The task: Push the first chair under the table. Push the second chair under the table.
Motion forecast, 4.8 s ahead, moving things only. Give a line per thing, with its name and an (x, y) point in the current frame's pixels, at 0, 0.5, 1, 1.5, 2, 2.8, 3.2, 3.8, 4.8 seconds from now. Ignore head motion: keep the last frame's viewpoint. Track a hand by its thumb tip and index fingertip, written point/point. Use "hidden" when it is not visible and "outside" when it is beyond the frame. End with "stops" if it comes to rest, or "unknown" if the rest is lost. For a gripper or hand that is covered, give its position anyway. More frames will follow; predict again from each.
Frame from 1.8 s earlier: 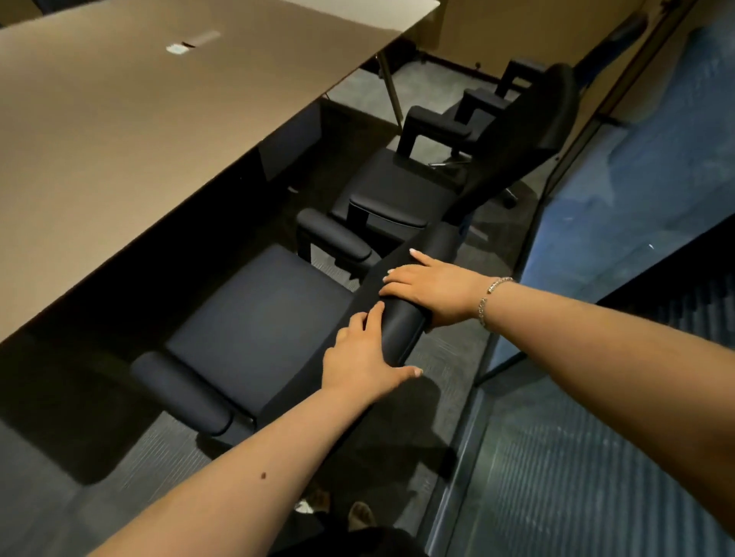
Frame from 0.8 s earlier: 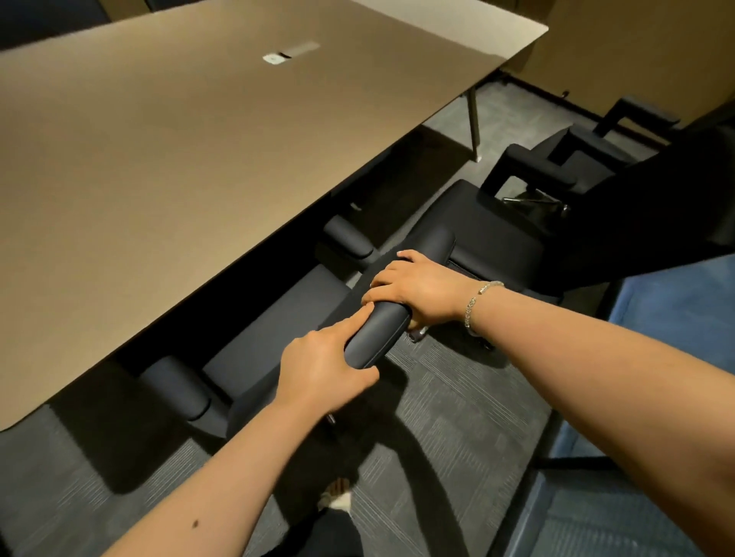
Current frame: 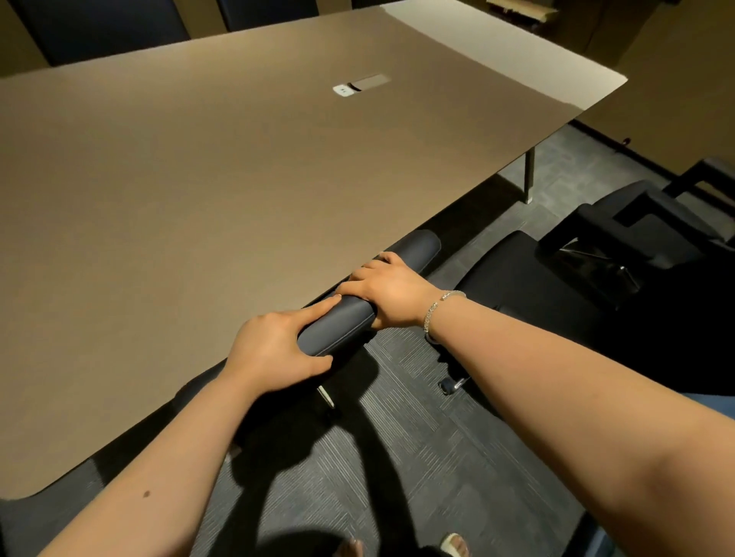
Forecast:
black office chair: (327, 345) (320, 333) (293, 323) stops
black office chair: (597, 304) (597, 304) (597, 304) (597, 304) (637, 324) (605, 294) (578, 264) (552, 226) (525, 200)
left hand: (332, 353)/(338, 290) (346, 337)/(335, 284) (683, 345)/(644, 285) outside outside outside outside (667, 224)/(665, 180) (562, 189)/(573, 153)
right hand: (365, 322)/(341, 296) (365, 325)/(336, 277) (666, 353)/(656, 298) outside outside outside outside/(718, 212) (658, 199)/(633, 181) (580, 170)/(560, 148)

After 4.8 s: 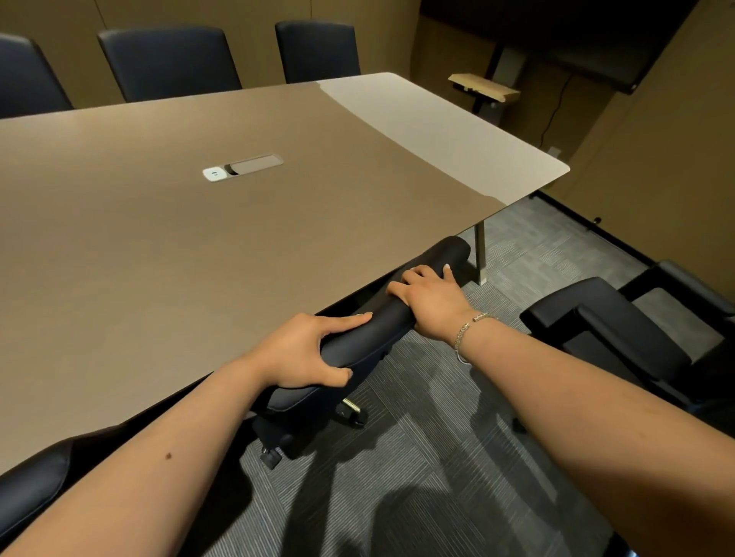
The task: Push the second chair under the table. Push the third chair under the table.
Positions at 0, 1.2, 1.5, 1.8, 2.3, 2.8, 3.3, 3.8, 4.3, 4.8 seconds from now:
black office chair: (362, 345) (293, 355) (345, 328) stops
black office chair: (655, 350) (655, 350) (655, 350) (655, 350) (655, 350) (713, 362) (693, 373) (667, 361) (613, 330) (564, 302)
left hand: (346, 371)/(372, 315) (444, 304)/(428, 270) (645, 321)/(616, 277) outside outside outside outside outside outside outside
right hand: (414, 322)/(389, 288) (475, 321)/(470, 275) (663, 360)/(665, 315) outside outside outside outside outside outside outside/(733, 247)

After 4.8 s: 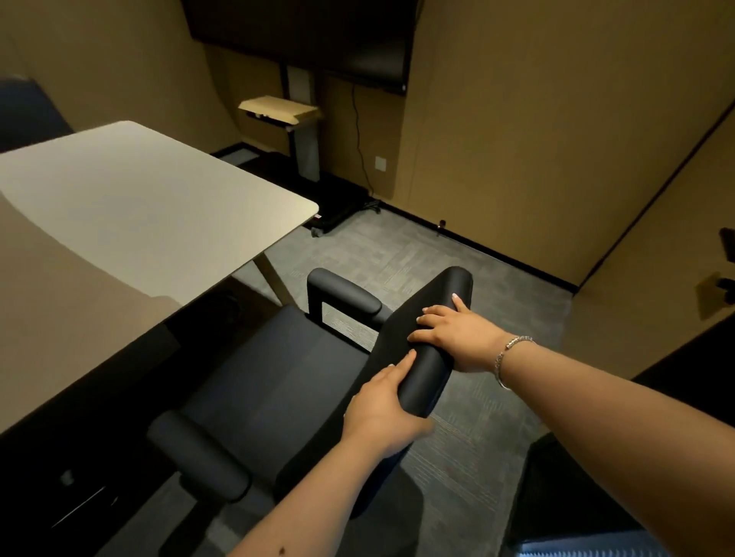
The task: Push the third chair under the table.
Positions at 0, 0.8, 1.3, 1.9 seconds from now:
black office chair: (333, 390) (272, 384) (243, 373) (213, 359)
left hand: (434, 423)/(414, 345) (220, 410)/(228, 334) (152, 393)/(109, 379) (93, 368)/(55, 361)
right hand: (443, 358)/(410, 336) (277, 349)/(251, 329) (219, 339)/(189, 314) (170, 318)/(146, 304)

